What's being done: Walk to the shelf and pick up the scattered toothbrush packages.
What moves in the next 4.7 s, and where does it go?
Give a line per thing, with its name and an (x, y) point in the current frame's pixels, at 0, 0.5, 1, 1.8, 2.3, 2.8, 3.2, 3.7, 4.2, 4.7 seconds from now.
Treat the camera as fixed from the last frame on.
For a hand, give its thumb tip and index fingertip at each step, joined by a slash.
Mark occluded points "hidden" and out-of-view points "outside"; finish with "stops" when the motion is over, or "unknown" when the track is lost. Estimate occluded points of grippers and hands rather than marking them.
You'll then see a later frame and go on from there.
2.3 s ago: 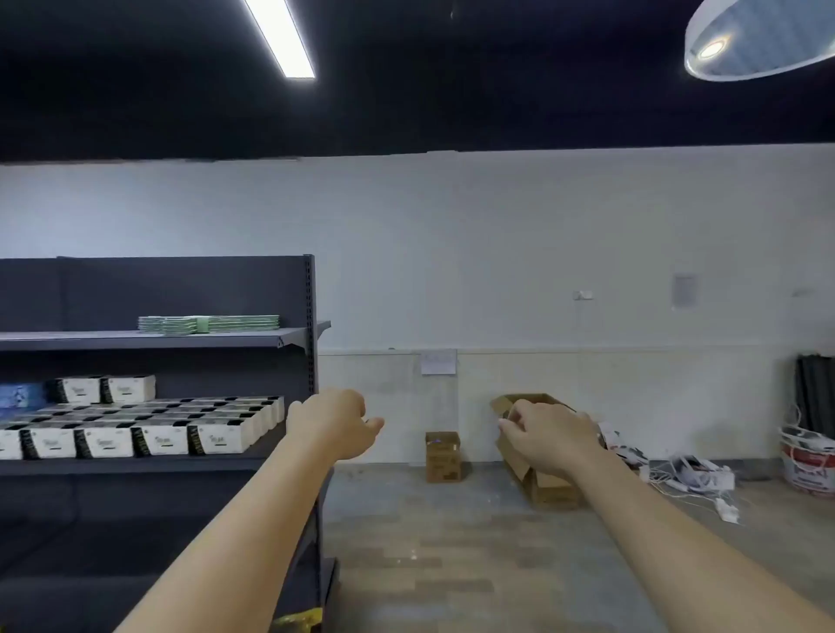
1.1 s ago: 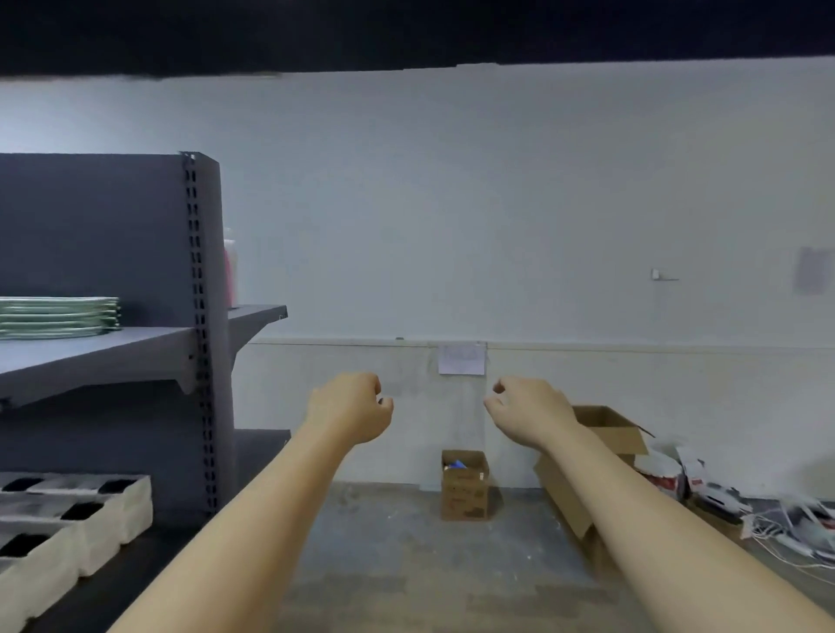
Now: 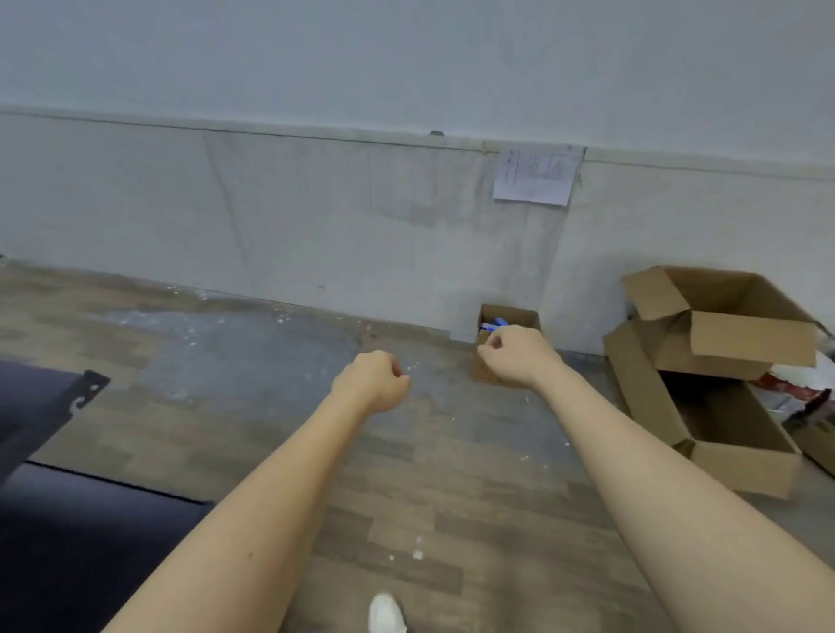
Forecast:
left hand: (405, 372)/(399, 382) (385, 304)/(381, 313) (318, 265)/(317, 274) (157, 279)/(164, 285) outside outside outside outside outside outside
right hand: (483, 348)/(489, 365) (426, 287)/(428, 292) (350, 247)/(353, 250) (189, 241)/(196, 243) (9, 259)/(3, 266) outside outside outside outside outside

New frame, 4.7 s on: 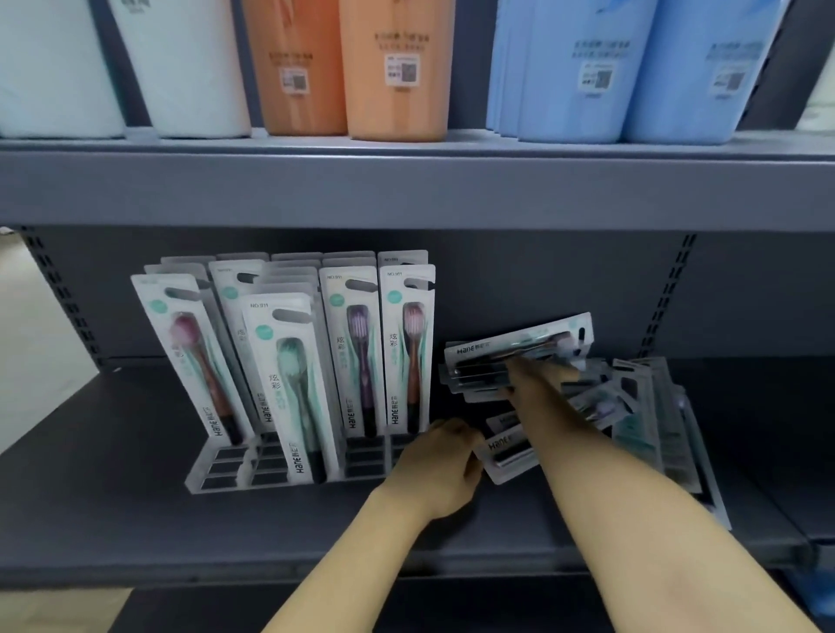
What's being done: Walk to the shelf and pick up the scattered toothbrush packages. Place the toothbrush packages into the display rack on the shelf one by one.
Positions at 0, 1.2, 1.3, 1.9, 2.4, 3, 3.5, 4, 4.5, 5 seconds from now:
blue toothbrush package: hidden (549, 342) (540, 332) (497, 326) (471, 323) (335, 327) (280, 330) (274, 333) (259, 337) (270, 335)
blue toothbrush package: hidden (648, 392) (629, 384) (578, 376) (513, 383) (317, 390) (297, 357) (284, 350) (236, 387) (242, 388)
purple toothbrush package: (541, 435) (541, 435) (541, 435) (551, 429) (563, 409) (486, 340) (423, 347) (415, 352) stops
left hand: (480, 450)/(483, 435) (580, 433)/(573, 408) (550, 422)/(546, 407) (492, 412)/(480, 401) (473, 418)/(463, 402) (384, 406)/(376, 391) (348, 398)/(339, 391) (337, 399)/(328, 390) (334, 402)/(322, 403) (342, 412)/(331, 410)
right hand: (513, 356)/(533, 365) (560, 374)/(558, 337) (573, 362)/(559, 348) (531, 408)/(551, 431) (547, 401)/(557, 413) (452, 387)/(454, 379) (415, 382)/(424, 383) (413, 388)/(421, 389) stops

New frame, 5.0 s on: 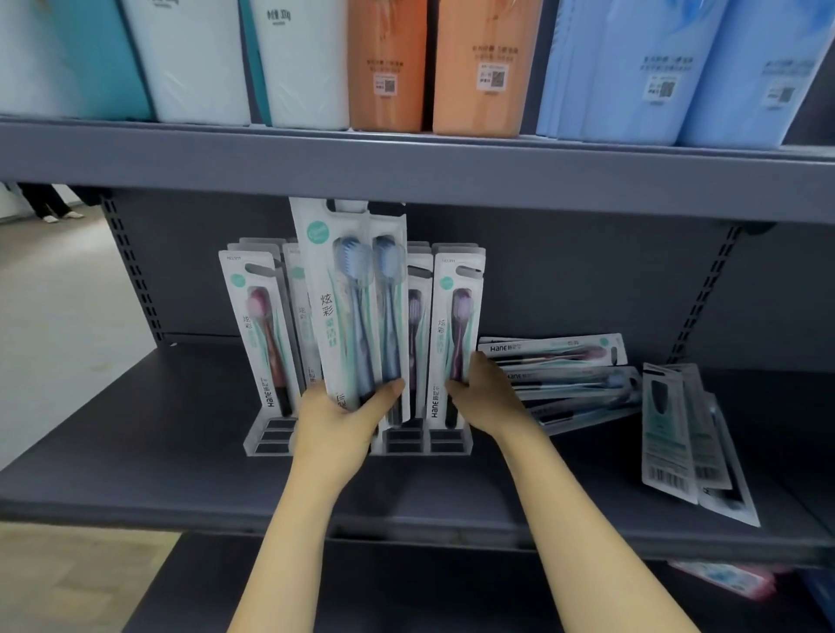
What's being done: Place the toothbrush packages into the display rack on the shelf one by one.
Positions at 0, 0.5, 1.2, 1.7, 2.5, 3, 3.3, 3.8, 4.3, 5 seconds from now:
blue toothbrush package: (341, 308) (358, 316) (391, 309) (365, 307) (377, 303) (404, 304) (428, 308) (504, 326) (471, 350) (465, 350)
blue toothbrush package: (389, 315) (416, 324) (564, 310) (491, 337) (464, 343) (458, 356) (458, 340) (458, 340) hidden hidden
left hand: (399, 382)/(390, 379) (419, 392)/(412, 365) (409, 385)/(411, 392) (389, 379)/(395, 384) (394, 375)/(393, 399) (425, 385)/(421, 401) (442, 394)/(437, 398) (468, 410)/(460, 383) (401, 393)/(414, 396) (385, 398)/(398, 401)
right hand: (450, 375)/(458, 375) (471, 347)/(487, 347) (507, 339)/(517, 353) (468, 366)/(475, 375) (450, 376)/(464, 390) (448, 386)/(462, 394) (462, 363)/(480, 365) (474, 359)/(477, 344) (455, 374)/(463, 360) (451, 373)/(462, 367)

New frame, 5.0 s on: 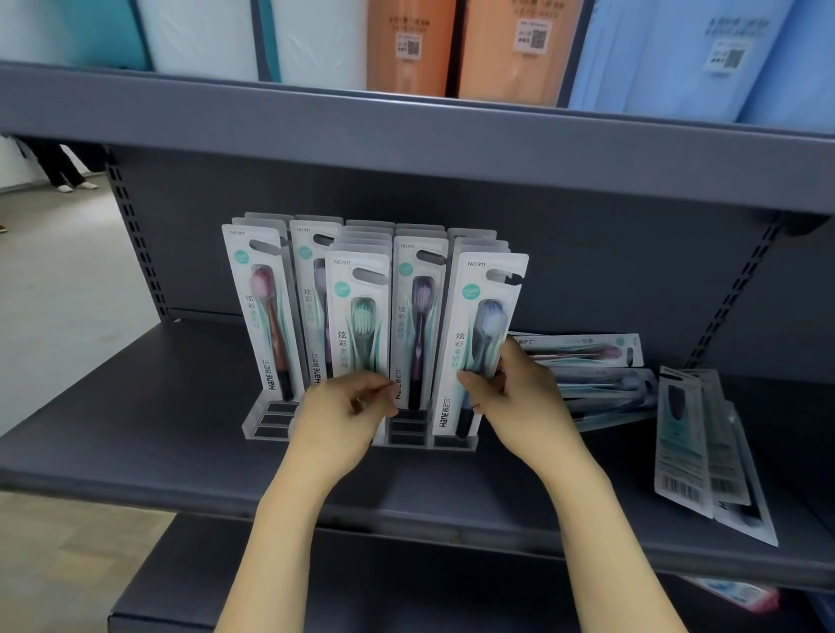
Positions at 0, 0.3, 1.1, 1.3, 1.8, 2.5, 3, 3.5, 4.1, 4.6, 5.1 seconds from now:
purple toothbrush package: (682, 440) (682, 440) (682, 440) (682, 440) (682, 440) (682, 440) (679, 437) (679, 445) (688, 423) (663, 370) (601, 367)
purple toothbrush package: (722, 437) (722, 437) (722, 437) (722, 437) (722, 437) (722, 437) (733, 417) (718, 415) (726, 406) (646, 346) (615, 358)
left hand: (391, 388)/(404, 392) (401, 404)/(409, 411) (432, 433)/(430, 434) (431, 433)/(429, 436) (433, 433)/(422, 452) (595, 421)/(595, 434) (607, 425)/(605, 441) (631, 430)/(622, 440) (621, 429)/(611, 444) (719, 378)/(671, 358) (640, 391)/(617, 381)
right hand: (461, 367)/(473, 361) (459, 371)/(471, 365) (464, 365)/(478, 362) (460, 372)/(479, 373) (459, 378)/(475, 377) (654, 398)/(656, 426) (651, 435)/(712, 414) (650, 456)/(719, 418) (695, 434)/(698, 439) (631, 402)/(612, 382) (615, 439)/(594, 393)

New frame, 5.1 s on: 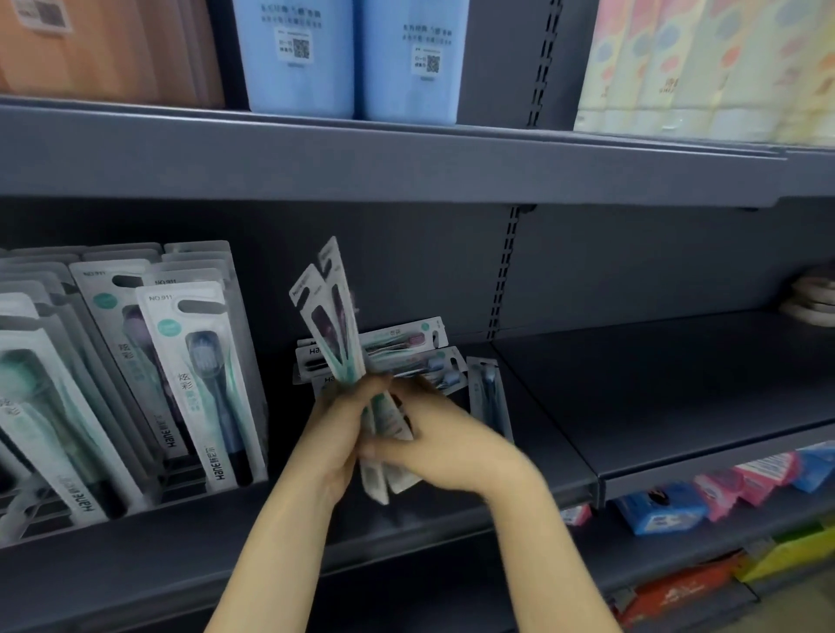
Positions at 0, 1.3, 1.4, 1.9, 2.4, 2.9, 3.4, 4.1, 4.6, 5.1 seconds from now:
purple toothbrush package: (357, 365) (364, 383) (362, 387) (313, 410) (200, 444) (90, 434) outside outside outside outside
purple toothbrush package: (339, 359) (378, 360) (376, 364) (315, 386) (191, 415) (75, 398) outside outside outside outside
blue toothbrush package: (491, 402) (497, 376) (485, 377) (464, 359) (244, 394) outside outside outside outside outside
left hand: (393, 380)/(386, 373) (392, 414)/(366, 364) (389, 418)/(366, 364) (347, 466)/(352, 397) (239, 512)/(253, 418) (120, 495)/(131, 410) (24, 493)/(40, 406) outside outside/(13, 442) outside
right hand: (366, 437)/(353, 393) (496, 368)/(479, 384) (486, 378)/(479, 391) (410, 411)/(412, 380) (220, 454)/(215, 422) (95, 312)/(93, 284) (12, 274)/(39, 255) (66, 306)/(100, 282) (59, 313)/(32, 306) (75, 315)/(94, 312)

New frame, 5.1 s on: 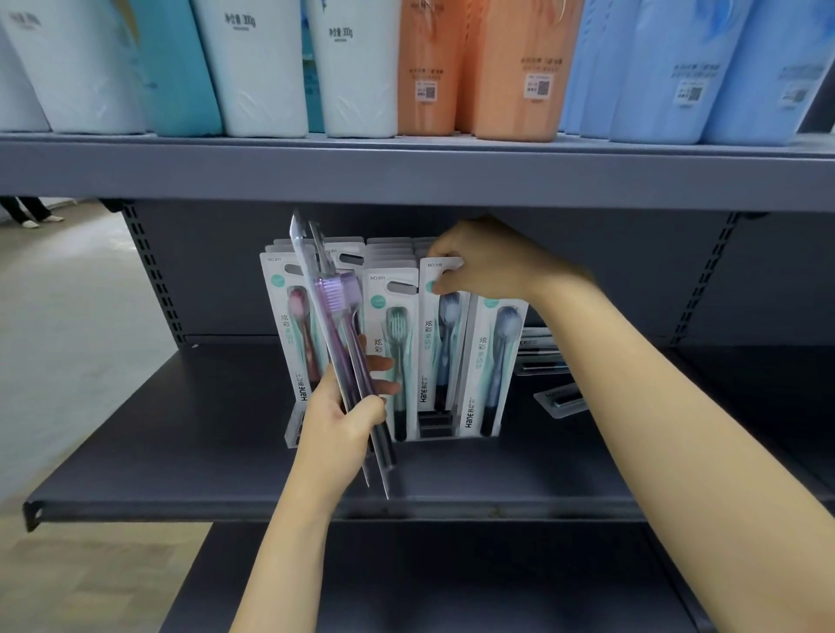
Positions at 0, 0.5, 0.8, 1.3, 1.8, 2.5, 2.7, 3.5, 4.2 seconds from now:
purple toothbrush package: (338, 352) (337, 346) (336, 336) (378, 343) (374, 336) (382, 341) (385, 340) (415, 354) (459, 330)
purple toothbrush package: (352, 352) (373, 359) (383, 366) (445, 353) (444, 325) (442, 332) (444, 333) (451, 339) hidden
left hand: (379, 407)/(393, 362) (387, 411)/(401, 357) (403, 409)/(424, 364) (428, 373)/(432, 349) (408, 357)/(416, 345) (410, 373)/(419, 351) (410, 379)/(423, 351) (444, 409)/(464, 389) (427, 448)/(415, 427)
right hand: (433, 286)/(448, 285) (429, 280)/(442, 274) (431, 257)/(419, 243) (431, 270)/(441, 265) (432, 261)/(451, 258) (427, 276)/(435, 269) (428, 279)/(442, 273) (466, 237)/(430, 221) (454, 269)/(468, 265)

